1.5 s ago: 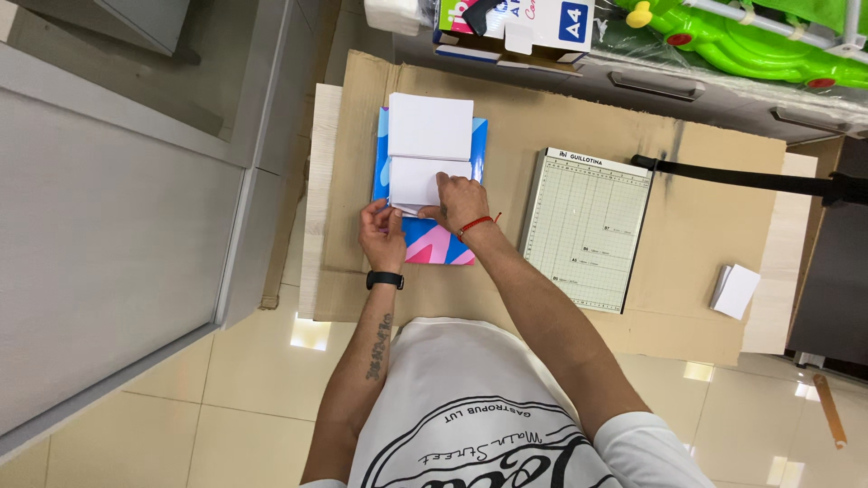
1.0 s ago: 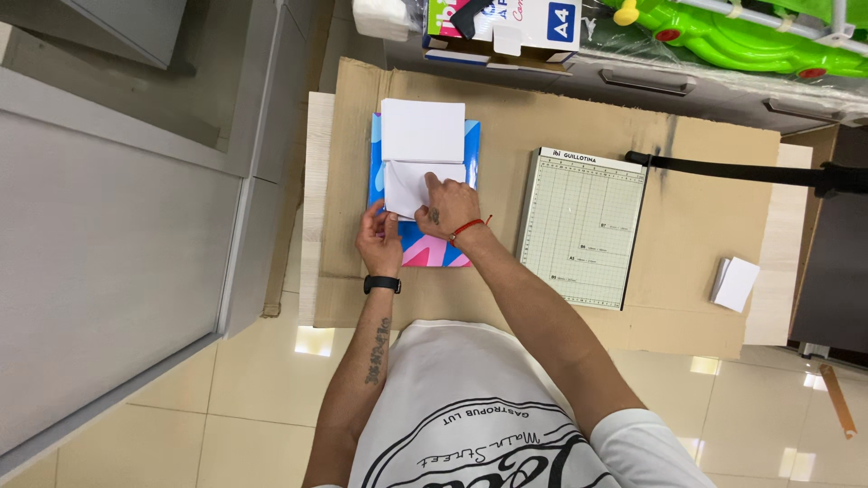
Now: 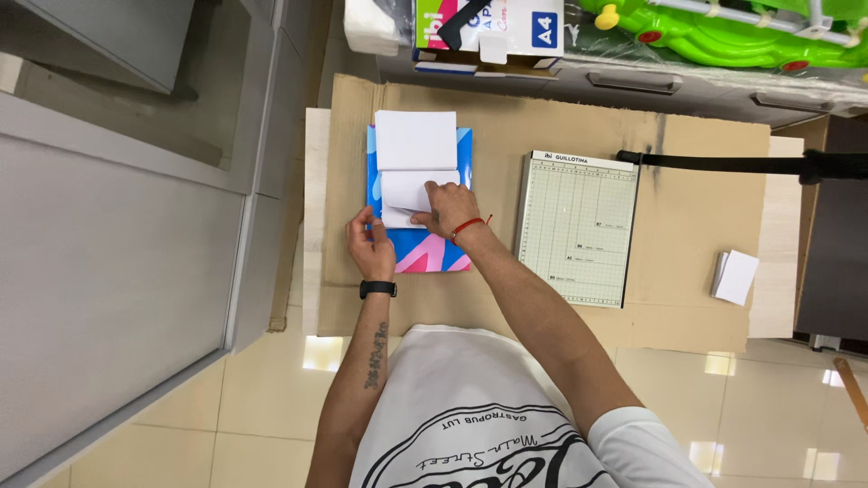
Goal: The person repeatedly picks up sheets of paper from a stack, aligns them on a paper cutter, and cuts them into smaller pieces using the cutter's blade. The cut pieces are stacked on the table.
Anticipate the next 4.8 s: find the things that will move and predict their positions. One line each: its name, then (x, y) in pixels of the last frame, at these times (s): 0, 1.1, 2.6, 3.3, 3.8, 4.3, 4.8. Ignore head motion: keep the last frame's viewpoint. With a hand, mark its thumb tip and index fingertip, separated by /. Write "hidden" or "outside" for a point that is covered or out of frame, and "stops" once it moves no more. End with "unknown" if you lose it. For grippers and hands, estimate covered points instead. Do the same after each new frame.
black cutter blade arm: (746, 164) (746, 164) (746, 164) (746, 164) (746, 164) (746, 164) (819, 200)
white paper sheet: (418, 191) (530, 247) (634, 222) (635, 209) (621, 214) (653, 213) (646, 206)
left hand: (372, 218)/(367, 207) (494, 243)/(500, 238) (593, 236)/(594, 226) (630, 221)/(631, 200) (633, 223)/(628, 202) (638, 225)/(645, 202) (640, 223)/(642, 199)
right hand: (413, 220)/(432, 196) (563, 252)/(564, 245) (660, 243)/(660, 241) (654, 227)/(652, 230) (635, 235)/(628, 245) (687, 246)/(682, 254) (835, 214)/(846, 224)

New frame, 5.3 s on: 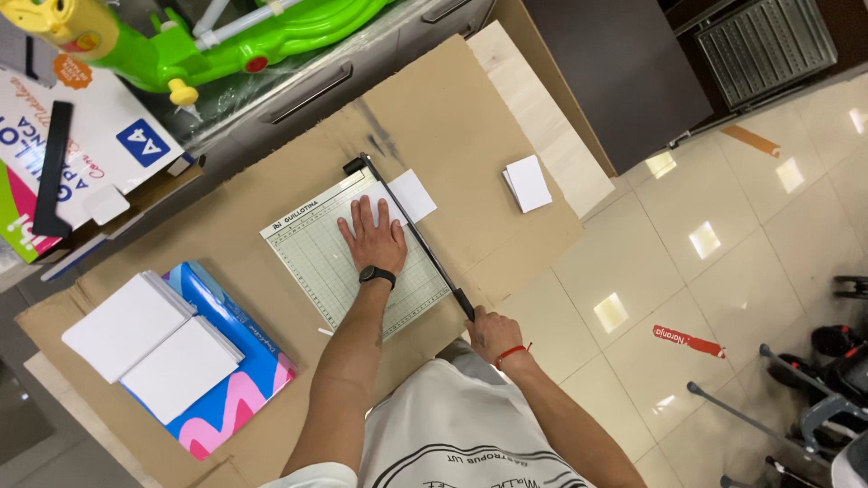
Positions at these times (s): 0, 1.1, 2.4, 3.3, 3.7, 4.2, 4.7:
paper cutter with grid base: (355, 258) (355, 258) (362, 267) (358, 274) (359, 273) (354, 273) (345, 275)
black cutter blade arm: (423, 247) (387, 159) stops
white paper sheet: (389, 205) (395, 198) (409, 207) stops
left hand: (398, 219)/(383, 199) (405, 213)/(390, 194) (350, 313)/(316, 320) (334, 332)/(321, 331) (336, 329)/(318, 329) (336, 331)/(311, 336) (342, 351)/(334, 339)
right hand: (467, 326)/(481, 324) (422, 214)/(422, 211) (423, 266)/(419, 246) (419, 268)/(413, 246) (420, 267)/(415, 245) (416, 266)/(410, 249) (396, 282)/(405, 288)

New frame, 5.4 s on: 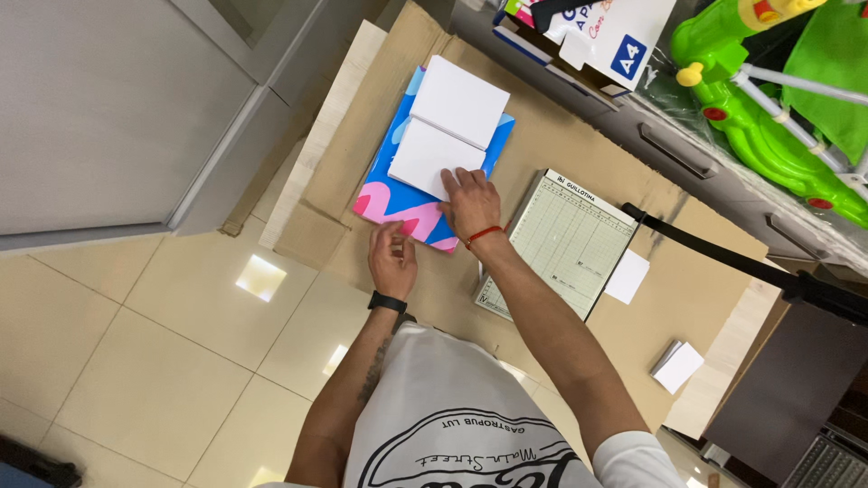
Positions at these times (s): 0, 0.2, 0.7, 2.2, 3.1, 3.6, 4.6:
black cutter blade arm: (753, 268) (753, 268) (753, 268) (753, 268) (753, 268) (753, 268) (850, 310)
white paper sheet: (434, 159) (434, 159) (436, 155) (566, 307) (621, 263) (621, 263) (637, 268)
left hand: (406, 237)/(401, 221) (401, 222)/(395, 205) (410, 209)/(403, 190) (543, 293)/(530, 297) (603, 269)/(605, 249) (604, 270)/(606, 249) (612, 272)/(622, 251)
right hand: (441, 205)/(443, 171) (444, 199)/(445, 171) (448, 199)/(450, 169) (577, 322)/(577, 323) (619, 276)/(618, 277) (621, 278)/(620, 283) (845, 317)/(850, 326)

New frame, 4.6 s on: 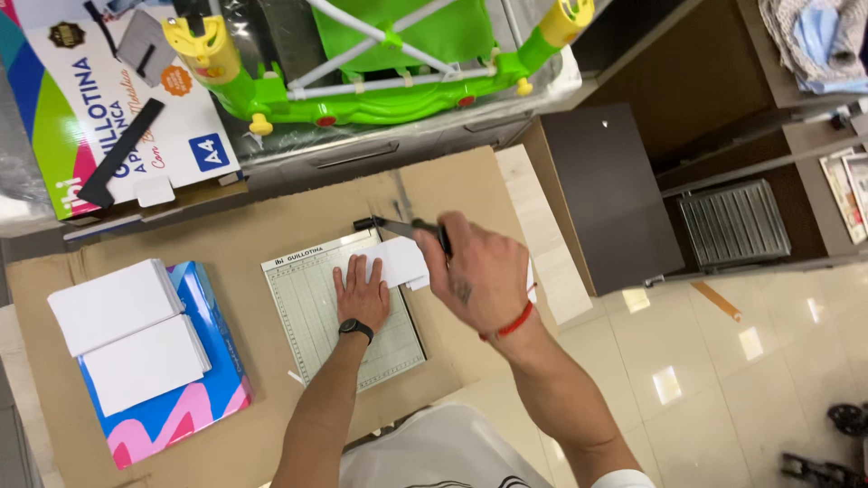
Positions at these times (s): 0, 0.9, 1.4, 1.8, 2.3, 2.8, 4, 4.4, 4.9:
black cutter blade arm: (418, 230) (411, 290) (434, 305) (422, 227) (412, 235) stops
left hand: (386, 281)/(380, 258) (395, 275)/(389, 256) (394, 277)/(388, 254) (398, 276)/(387, 254) (399, 283)/(392, 258) (395, 284)/(384, 261) (249, 451)/(246, 440) (247, 444)/(244, 431) (240, 444)/(240, 430)
right hand: (421, 237)/(442, 232) (439, 360)/(434, 386) (475, 335)/(440, 367) (432, 277)/(413, 255) (405, 281)/(407, 277) (442, 293)/(448, 296) (193, 381)/(162, 362) (179, 385)/(153, 360) (178, 360)/(159, 352)

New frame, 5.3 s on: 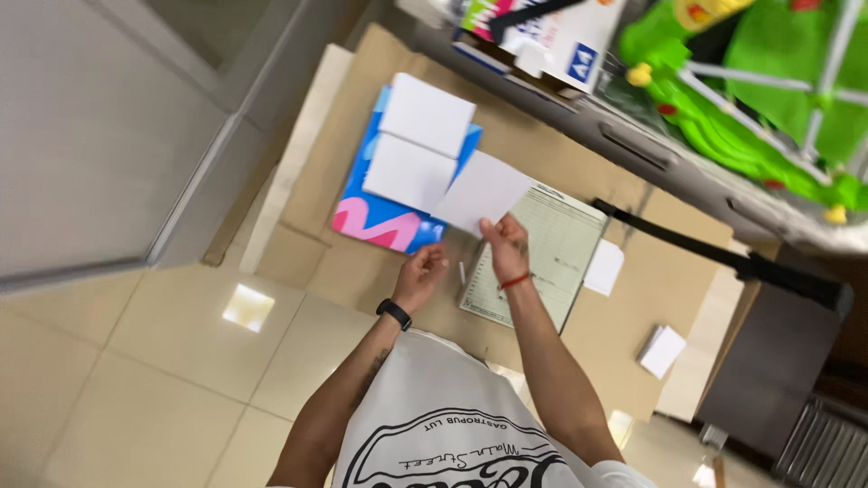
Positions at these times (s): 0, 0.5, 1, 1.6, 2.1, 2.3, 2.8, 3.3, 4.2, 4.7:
black cutter blade arm: (726, 258) (726, 258) (726, 258) (726, 258) (726, 258) (726, 258) (726, 258) (726, 258) (613, 316) (725, 231)
white paper sheet: (483, 194) (545, 280) (568, 285) (598, 261) (599, 260) (601, 258) (605, 260) (611, 258) (606, 254) (615, 251)
left hand: (446, 260)/(444, 247) (515, 274)/(510, 281) (537, 265)/(540, 264) (577, 268)/(587, 258) (585, 260)/(596, 243) (585, 259)/(597, 242) (589, 261)/(597, 242) (592, 261)/(601, 241) (593, 258)/(597, 242) (605, 257)/(610, 239)
right hand: (485, 220)/(485, 215) (544, 290)/(547, 285) (598, 297)/(594, 304) (610, 282)/(610, 283) (604, 279)/(605, 281) (605, 278)/(606, 280) (608, 283)/(609, 283) outside/(804, 276) (604, 376)/(602, 392) (726, 272)/(707, 269)

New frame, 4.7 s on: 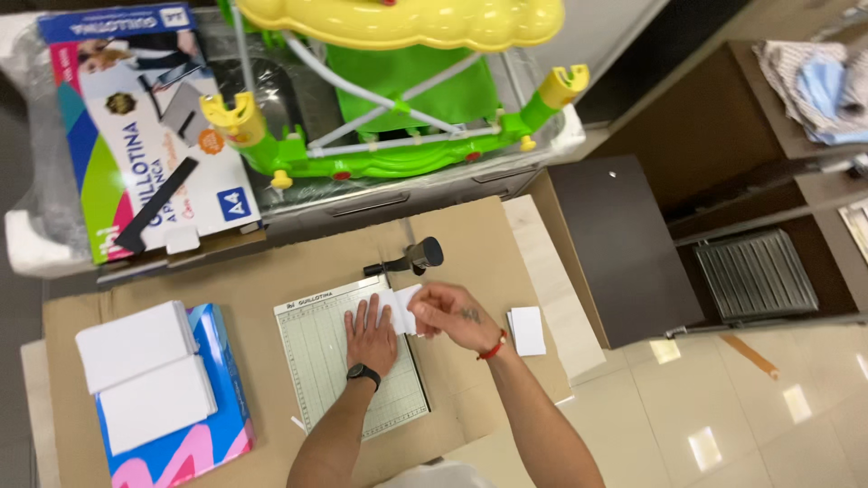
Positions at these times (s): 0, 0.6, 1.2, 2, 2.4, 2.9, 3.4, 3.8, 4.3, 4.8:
white paper sheet: (397, 310) (415, 311) stops
white paper sheet: (156, 404) (156, 404) (156, 404) (156, 404) (150, 403) (130, 413) (130, 411) (127, 403) (291, 379) (359, 402)
left hand: (392, 322)/(390, 302) (397, 333)/(389, 307) (399, 333)/(391, 308) outside/(273, 473) outside/(249, 474) (248, 487)/(248, 467) outside/(246, 470) outside/(251, 469) (278, 418)/(281, 415) (320, 408)/(330, 398)
right hand: (411, 307)/(407, 310) (428, 324)/(427, 324) (462, 399)/(462, 402) (191, 437)/(189, 423) (206, 422)/(177, 397) (177, 427)/(159, 400) (176, 430)/(157, 397) (173, 402)/(155, 395) (297, 403)/(297, 387) (377, 397)/(376, 385)

